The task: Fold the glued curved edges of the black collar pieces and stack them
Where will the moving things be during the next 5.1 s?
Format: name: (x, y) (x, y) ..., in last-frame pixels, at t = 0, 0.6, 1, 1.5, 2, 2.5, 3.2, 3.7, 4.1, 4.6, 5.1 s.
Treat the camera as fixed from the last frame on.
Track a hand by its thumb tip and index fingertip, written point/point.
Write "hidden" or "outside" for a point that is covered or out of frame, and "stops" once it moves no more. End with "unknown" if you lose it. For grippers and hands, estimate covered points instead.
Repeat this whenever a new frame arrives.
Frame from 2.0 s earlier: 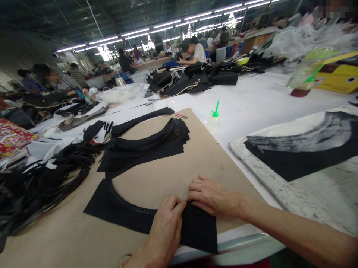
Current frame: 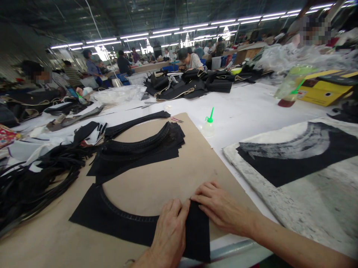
left hand: (177, 219)/(190, 200) (179, 214)/(197, 199) (184, 210)/(196, 200) (189, 202)/(200, 201) (194, 195)/(193, 207) (195, 195)/(195, 206) (194, 197)/(197, 199) (185, 209)/(197, 203) (188, 217)/(200, 205) (187, 220)/(199, 205) (182, 219)/(194, 200)
right hand: (201, 205)/(190, 202) (208, 212)/(196, 206) (209, 210)/(196, 204) (211, 213)/(196, 204) (212, 215)/(197, 207) (213, 215)/(201, 210) (213, 218)/(200, 210) (214, 216)/(200, 207) (217, 212)/(204, 206) (217, 210)/(198, 202) (220, 201)/(201, 192)

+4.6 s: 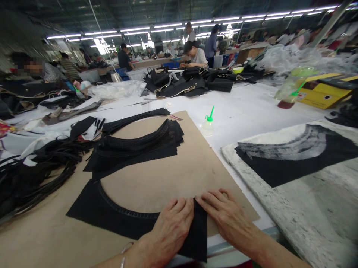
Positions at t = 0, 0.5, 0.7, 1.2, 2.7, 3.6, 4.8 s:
black collar piece with folded edge: (140, 226) (145, 227) (144, 226) (146, 227) (142, 223) (140, 225) (148, 158)
left hand: (183, 217)/(195, 204) (179, 217)/(191, 198) (171, 211)/(181, 200) (176, 223)/(183, 208) (178, 215)/(182, 215) (175, 212)/(172, 213) (97, 158)/(102, 158)
right hand: (213, 209)/(195, 200) (216, 200)/(199, 190) (209, 207)/(188, 194) (203, 207)/(183, 196) (185, 217)/(194, 216) (181, 217)/(186, 221) (178, 136)/(181, 140)

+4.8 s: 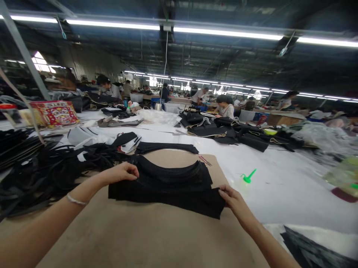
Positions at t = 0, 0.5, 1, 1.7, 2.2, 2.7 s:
black collar piece with folded edge: (166, 192) (172, 188) (161, 182) stops
left hand: (137, 179)/(138, 179) (156, 185)/(162, 175) (177, 204)/(180, 193) outside outside outside
right hand: (217, 188)/(217, 193) (210, 178)/(212, 173) outside outside unknown

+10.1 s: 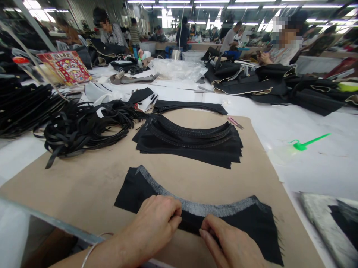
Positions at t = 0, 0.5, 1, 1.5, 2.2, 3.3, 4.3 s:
narrow black fabric strip: (191, 225) (191, 216) (191, 208) (192, 210) stops
left hand: (176, 218)/(177, 225) (179, 208)/(180, 214) (178, 200)/(180, 207) (180, 201)/(182, 207) (182, 201)/(185, 207) (182, 203)/(184, 209) (182, 200)/(183, 206)
right hand: (207, 230)/(204, 239) (205, 216)/(203, 225) (204, 208)/(202, 216) (207, 209)/(205, 218) stops

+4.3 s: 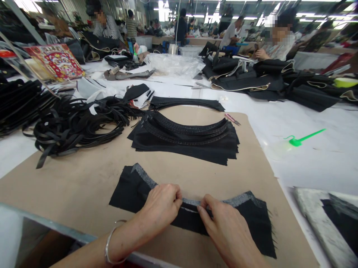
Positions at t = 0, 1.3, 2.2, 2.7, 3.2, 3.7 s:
narrow black fabric strip: (190, 206) (190, 207) (184, 205) (183, 203) stops
left hand: (178, 197)/(179, 203) (178, 202)/(181, 202) (187, 223)/(208, 212) (189, 221)/(209, 211) (191, 219)/(208, 213) (195, 216)/(213, 211)
right hand: (204, 205)/(203, 214) (205, 206)/(209, 206) (234, 211)/(236, 215) (234, 207)/(235, 213) (240, 208)/(243, 208) (257, 207)/(252, 208)

